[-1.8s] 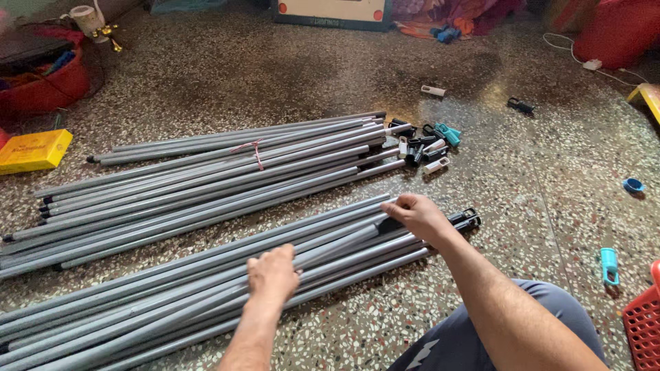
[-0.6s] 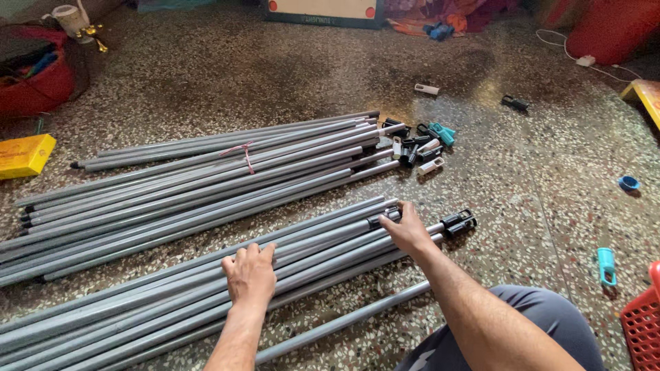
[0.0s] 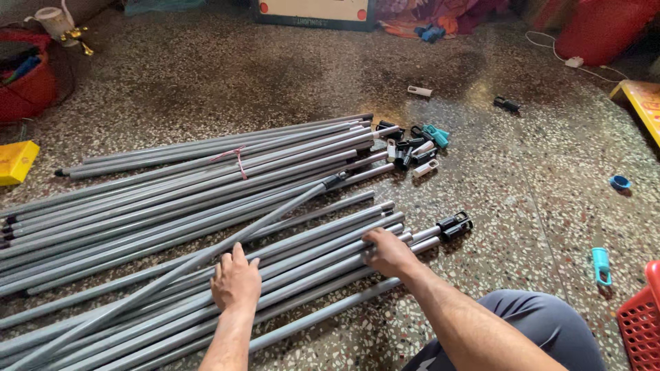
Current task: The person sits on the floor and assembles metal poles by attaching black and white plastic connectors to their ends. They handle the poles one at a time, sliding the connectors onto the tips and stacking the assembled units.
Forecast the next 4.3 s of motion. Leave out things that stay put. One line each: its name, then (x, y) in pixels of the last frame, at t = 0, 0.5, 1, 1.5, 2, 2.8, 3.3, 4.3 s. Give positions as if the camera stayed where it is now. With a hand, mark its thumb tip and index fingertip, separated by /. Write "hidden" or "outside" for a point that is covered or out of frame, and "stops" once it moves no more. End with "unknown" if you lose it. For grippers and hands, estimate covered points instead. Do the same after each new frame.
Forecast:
grey pole with black connector: (175, 273) (239, 233) stops
grey metal pole: hidden hidden (212, 312) (221, 325) (244, 314) (242, 308) (256, 299) (269, 305)
black plastic connector: (452, 221) (452, 221) (452, 221) (452, 221) hidden hidden (394, 209) (355, 270)
left hand: (258, 260)/(239, 245) (312, 293)/(297, 269) (297, 281)/(290, 270) (345, 283)/(339, 265) (334, 271)/(330, 257) (331, 267)/(329, 253) (332, 267)/(327, 251) (340, 288)/(332, 269)
right hand: (366, 260)/(364, 241) (370, 260)/(358, 250) (374, 242)/(372, 227) (367, 268)/(362, 261) (440, 220)/(436, 221) (439, 249)/(441, 244) (390, 226)/(398, 212) (364, 284)/(342, 261)

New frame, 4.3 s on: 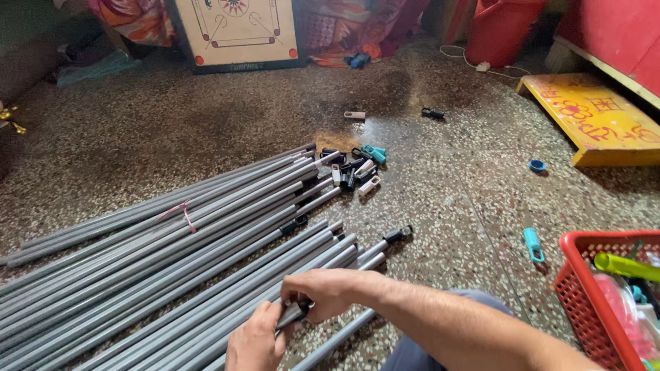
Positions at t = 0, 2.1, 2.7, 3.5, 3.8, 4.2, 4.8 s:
grey metal pole: (219, 363) hidden (249, 303) (252, 329) (250, 347) (220, 367) outside
white plastic connector: hidden hidden (470, 242) (494, 250) (418, 251) (378, 209) (324, 282)
black plastic connector: (302, 306) hidden (278, 274) (303, 304) (309, 311) (312, 309) (318, 325)
bunch of mixed plastic connectors: (357, 168) (390, 237) (344, 228) (383, 239) (378, 228) (366, 223) (366, 223)
right hand: (313, 319)/(289, 299) (370, 167)/(365, 153) (347, 240)/(340, 220) (481, 250)/(481, 231) (430, 261)/(412, 243) (388, 225)/(377, 205) (327, 283)/(328, 265)

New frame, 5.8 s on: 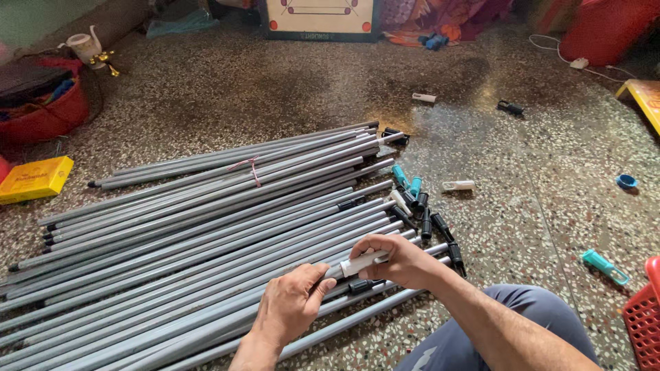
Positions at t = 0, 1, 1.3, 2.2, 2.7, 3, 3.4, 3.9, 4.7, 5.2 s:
grey metal pole: (201, 336) (194, 341) (202, 340) (228, 317) (212, 327) (205, 331) (200, 334) (191, 328) (183, 328) (181, 324)
white plastic connector: (362, 263) (358, 271) (359, 276) (346, 264) (346, 271) (348, 275) (356, 279) (354, 280) (360, 275) (368, 267)
left hand: (332, 282)/(328, 269) (329, 281)/(318, 288) (336, 293)/(321, 285) (327, 276)/(322, 260) (332, 282)/(327, 268) (331, 289)/(324, 280) (338, 295)/(333, 281) (342, 294)/(333, 287) (343, 297)/(333, 279) (328, 288)/(313, 286)
right hand: (360, 277)/(353, 260) (358, 285)/(349, 266) (356, 289)/(345, 268) (341, 277)/(333, 258) (343, 280)/(335, 269) (345, 289)/(333, 271) (349, 292)/(340, 276) (353, 284)/(342, 278) (353, 293)/(345, 273) (362, 280)/(354, 265)

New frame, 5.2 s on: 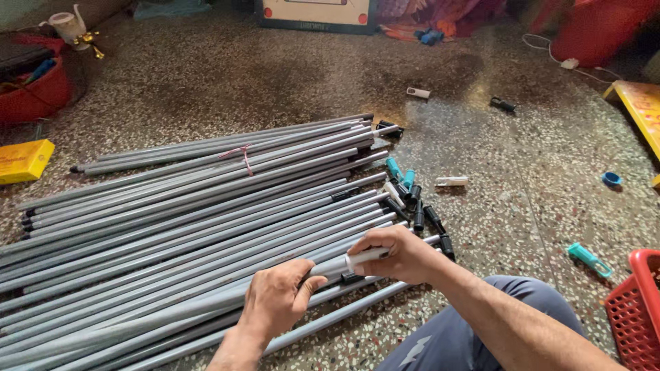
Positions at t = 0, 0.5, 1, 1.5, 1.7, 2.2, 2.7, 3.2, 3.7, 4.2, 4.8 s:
grey metal pole: (175, 313) (179, 315) (180, 311) (165, 310) (166, 313) (173, 313) (171, 304) (175, 308) (174, 307) (177, 278) (167, 267)
white plastic connector: (365, 258) (363, 263) (362, 256) (355, 265) (355, 270) (357, 274) (348, 264) (351, 272) (348, 271) (380, 218) (372, 195)
left hand: (325, 278)/(309, 277) (336, 281)/(323, 274) (333, 272)/(315, 275) (308, 286)/(305, 280) (309, 287)/(307, 284) (320, 284)/(316, 282) (319, 283)/(301, 278) (307, 284)/(304, 284) (317, 279)/(312, 280) (258, 262)/(254, 252) (248, 249)/(222, 242)
right hand: (358, 271)/(351, 256) (358, 262)/(355, 264) (359, 275)/(354, 250) (346, 278)/(353, 264) (344, 281)/(360, 276) (349, 268)/(359, 277) (342, 282)/(337, 259) (338, 282)/(346, 276) (344, 269)/(360, 280) (380, 213)/(383, 210) (390, 181)/(382, 191)

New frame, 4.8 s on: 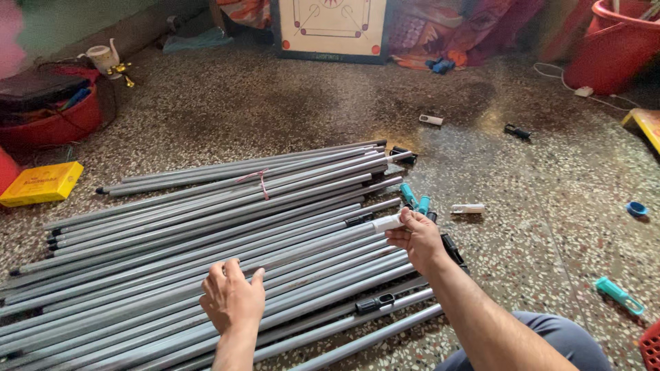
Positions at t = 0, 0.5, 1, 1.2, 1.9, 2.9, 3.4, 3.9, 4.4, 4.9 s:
grey metal pole: (186, 292) (193, 264) (193, 257) (183, 267) stops
grey metal pole: hidden hidden (212, 327) (212, 327) (222, 336) (227, 335) (209, 341) (206, 359) (188, 348) (190, 355)
white plastic connector: (388, 223) (382, 208) (369, 209) stops
black plastic connector: (374, 304) (374, 304) (374, 304) (374, 304) (370, 308) (339, 300) (396, 250) (374, 270) (380, 279) (367, 292)
left hand: (264, 274)/(239, 266) (287, 286)/(264, 276) (300, 300)/(282, 283) (304, 308)/(291, 291) (319, 324)/(308, 311) (307, 325)/(305, 314) (234, 336)/(246, 312) (338, 318)/(334, 297) (319, 297)/(313, 284) (343, 302)/(336, 283)
right hand: (406, 209)/(398, 218) (398, 196)/(390, 204) (376, 205)/(368, 210) (371, 217)/(366, 223) (384, 311)/(373, 296) (350, 303)/(341, 289) (388, 268)/(390, 256) (366, 282)/(361, 284) (370, 293)/(364, 271) (358, 306)/(354, 279)

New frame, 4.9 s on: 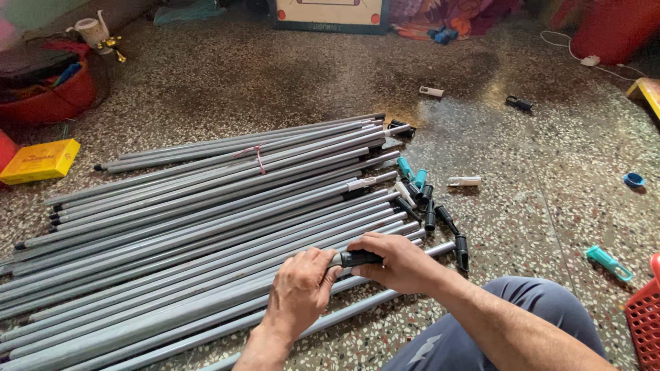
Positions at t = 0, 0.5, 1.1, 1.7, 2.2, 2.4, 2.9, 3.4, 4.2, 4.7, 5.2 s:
grey metal pole: (191, 314) (193, 319) (203, 325) (191, 308) (191, 310) (188, 307) (187, 299) (194, 296) (183, 298) (184, 298) (173, 253)
black plastic connector: (361, 258) (358, 268) (371, 279) (364, 251) (360, 266) (356, 251) (371, 234) (371, 241) (361, 246) (370, 247) (384, 201)
left hand: (339, 268)/(332, 250) (344, 278)/(337, 271) (358, 293)/(348, 284) (326, 274)/(316, 265) (343, 278)/(336, 265) (344, 271)/(323, 271) (328, 258)/(304, 265) (331, 261)/(304, 270) (327, 270)/(285, 281) (336, 270)/(300, 275) (250, 242)/(238, 231)
right hand: (353, 272)/(349, 246) (358, 284)/(350, 256) (367, 295)/(358, 275) (356, 263)/(353, 244) (350, 256)/(357, 265) (359, 250)/(360, 250) (379, 221)/(381, 227) (377, 222)/(381, 231) (374, 242)/(379, 240) (379, 232)/(387, 250) (400, 183)/(400, 199)

